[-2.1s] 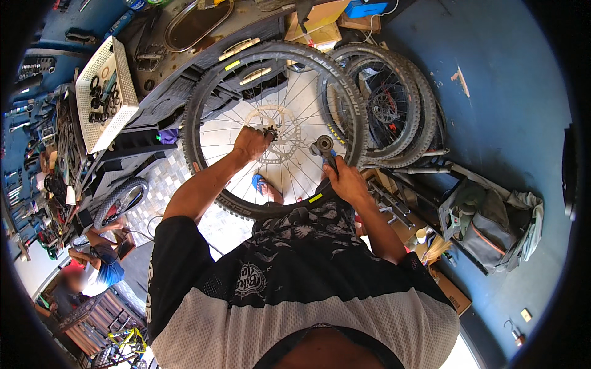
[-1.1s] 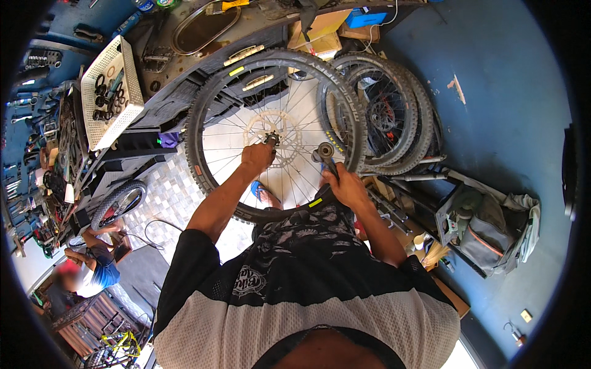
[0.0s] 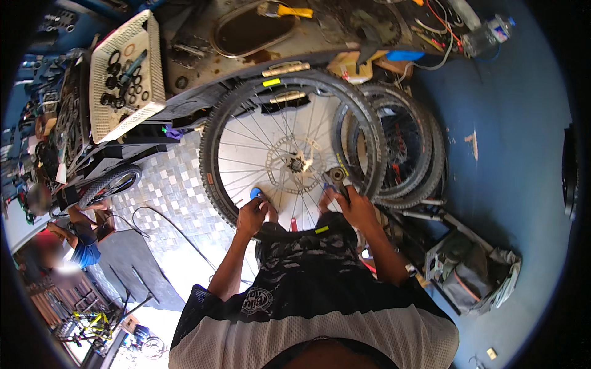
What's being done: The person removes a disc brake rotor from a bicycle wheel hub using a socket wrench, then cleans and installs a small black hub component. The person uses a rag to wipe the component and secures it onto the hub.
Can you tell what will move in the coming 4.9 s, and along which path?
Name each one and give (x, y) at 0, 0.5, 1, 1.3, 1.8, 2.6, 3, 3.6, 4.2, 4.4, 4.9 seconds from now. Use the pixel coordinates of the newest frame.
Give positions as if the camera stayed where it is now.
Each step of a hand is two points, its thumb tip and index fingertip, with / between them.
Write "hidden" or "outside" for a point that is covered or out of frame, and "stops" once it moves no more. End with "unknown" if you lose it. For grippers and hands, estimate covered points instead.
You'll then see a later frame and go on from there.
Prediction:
long ratchet socket wrench: (340, 184) (342, 186) (344, 188) (350, 134) (331, 53) (60, 103) hidden hidden hidden hidden hidden
slim metal hub tool: (262, 203) (241, 165) (215, 114) (199, 78) stops
left hand: (267, 204)/(265, 200) (210, 104)/(212, 91) (204, 77)/(208, 65) (238, 130)/(232, 116) (258, 183)/(252, 170) (203, 115)/(195, 117) unknown
right hand: (337, 196)/(347, 188) (338, 195)/(349, 188) (341, 196)/(350, 188) (350, 146)/(357, 134) (334, 66)/(340, 49) (222, 138)/(231, 49) (363, 138)/(368, 119) (358, 157)/(361, 141) (342, 153)/(346, 137) (341, 153)/(345, 138) (335, 151)/(340, 136)

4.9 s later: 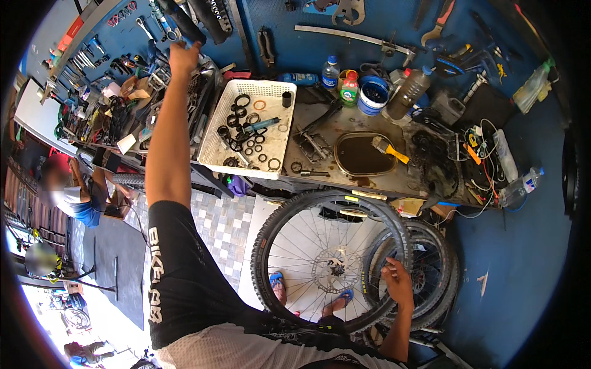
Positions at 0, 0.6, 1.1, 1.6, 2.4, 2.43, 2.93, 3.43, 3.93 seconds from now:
long ratchet socket wrench: (182, 21) (174, 13) stops
small black hub component: hidden hidden hidden (228, 114) (272, 227) (273, 225) (287, 224) (320, 260) hidden
dark gray rag: (371, 71) (371, 71) (371, 71) (371, 71) (367, 63) (368, 60) (411, 32) (403, 277) (414, 295)
left hand: (199, 44)/(184, 46) (245, 125)/(240, 121) (245, 124)/(242, 119) (235, 113)/(230, 110) (266, 227)/(267, 225) (268, 226)/(269, 224) (280, 225)/(284, 220) (311, 264)/(314, 248) (355, 308)/(364, 302)
right hand: (383, 269)/(388, 259) (384, 270)/(390, 260) (382, 264)/(390, 253) (387, 125)/(394, 106) (370, 58)/(370, 51) (373, 54)/(372, 47) (427, 20)/outside (450, 240)/(451, 235) (366, 338)/(374, 329)

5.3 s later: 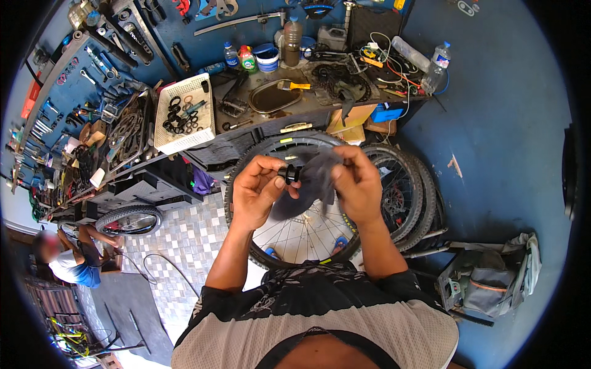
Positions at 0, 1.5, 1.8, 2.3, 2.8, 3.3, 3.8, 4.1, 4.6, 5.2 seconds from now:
bicycle wheel with disc rotor: (297, 205) (297, 205) (297, 205) (297, 205) (297, 205) (297, 205) (297, 205) (297, 205) (297, 205) (309, 208)
small black hub component: (290, 173) (310, 174) (306, 168) (320, 165) (311, 157) (283, 160) (290, 154) (304, 161) (308, 201) (306, 202)
dark gray rag: (312, 183) (298, 191) (292, 173) (246, 173) (243, 169) (258, 156) (260, 160) (251, 168) (200, 212) (224, 250)
left hand: (282, 180)/(283, 167) (305, 181)/(303, 167) (298, 176)/(298, 159) (244, 154)/(228, 131) (246, 169)/(244, 152) (267, 180)/(275, 158) (264, 183)/(278, 159) (259, 183)/(264, 162) (207, 208)/(206, 223) (234, 239)/(233, 252)
right hand: (327, 170)/(324, 151) (320, 152)/(323, 147) (315, 175)/(313, 160) (323, 169)/(321, 155) (310, 168)/(315, 150) (283, 171)/(295, 156) (295, 165)/(299, 155) (304, 171)/(311, 161) (311, 206)/(313, 198) (309, 206)/(309, 198)

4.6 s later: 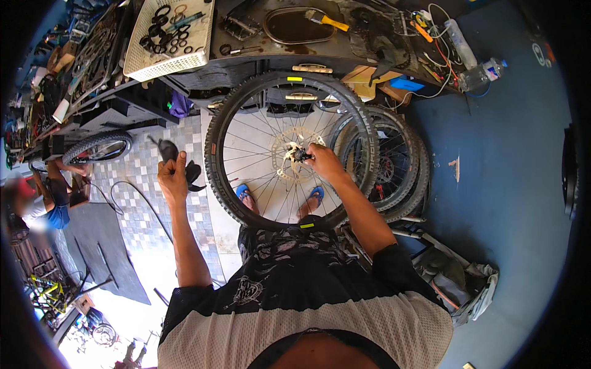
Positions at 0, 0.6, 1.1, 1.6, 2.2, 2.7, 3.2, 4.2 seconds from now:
dark gray rag: (175, 161) (199, 196) (205, 189) (205, 189) (204, 189) (204, 187) (204, 188) hidden
left hand: (184, 154)/(182, 172) (210, 182)/(207, 193) (209, 179)/(217, 192) (210, 179)/(217, 193) (208, 179)/(217, 192) (207, 180)/(219, 193) (208, 179)/(218, 190) (206, 181)/(223, 184)

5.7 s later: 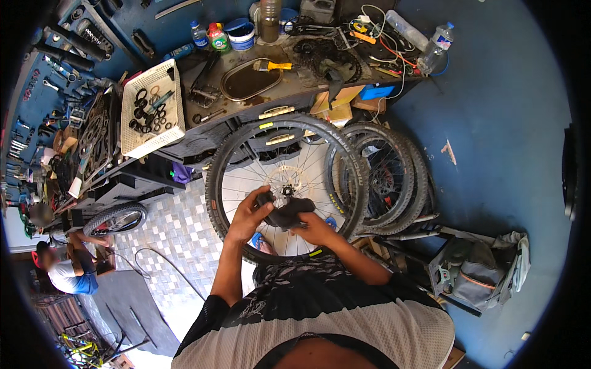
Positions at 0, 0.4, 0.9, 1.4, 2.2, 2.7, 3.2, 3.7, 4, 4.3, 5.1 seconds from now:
bicycle wheel with disc rotor: (287, 189) (287, 189) (287, 189) (287, 191) (286, 195) (286, 206) (400, 149) (444, 150) (373, 161) (326, 201) (289, 202)
dark gray rag: (286, 211) (306, 191) (354, 133) (382, 75) stops
left hand: (270, 204)/(270, 190) (294, 192)/(298, 198) (268, 161)/(291, 166) (212, 189)/(231, 193) (206, 199)/(214, 209) (198, 212)/(208, 219) (289, 54)/(298, 61) (506, 11)/(496, 33) (319, 83)/(311, 93) (237, 185)/(237, 192) (207, 211)/(214, 221)
right hand: (288, 229)/(284, 221) (314, 187)/(313, 171) (372, 105)/(376, 114) (371, 78)/(386, 74) (363, 162)/(365, 174) (373, 178)/(372, 188) (445, 230)/(425, 215) (435, 231)/(427, 215) (435, 230)/(429, 219) (414, 223)/(408, 219) (370, 186)/(373, 187)

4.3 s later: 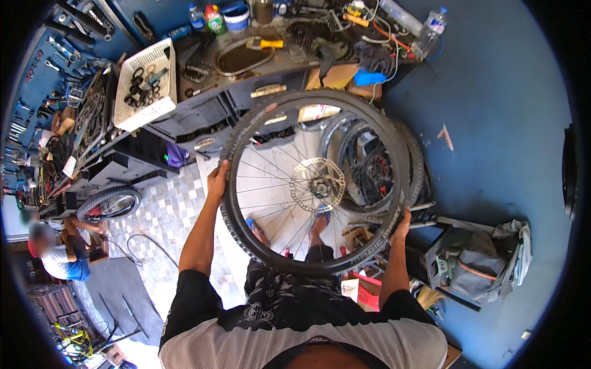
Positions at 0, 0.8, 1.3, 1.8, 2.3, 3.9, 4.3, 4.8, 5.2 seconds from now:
bicycle wheel with disc rotor: (318, 184) (279, 184) (280, 182) (279, 178) (278, 176) (283, 180) (282, 179) (287, 186) (288, 186)
left hand: (226, 161)/(226, 170) (197, 190)/(204, 201) (227, 172)/(219, 163) (287, 178)/(280, 177) (279, 165)/(282, 167) (289, 187)/(281, 181) (282, 189)/(278, 179) (299, 192)/(285, 178) (288, 190)/(285, 178)
right hand: (409, 208)/(403, 205) (363, 167)/(367, 171) (360, 161)/(365, 163) (357, 163)/(367, 164) (357, 166)/(365, 164) (359, 166)/(367, 164) (359, 164)/(369, 163) (365, 172)/(372, 170) (366, 170)/(370, 169)

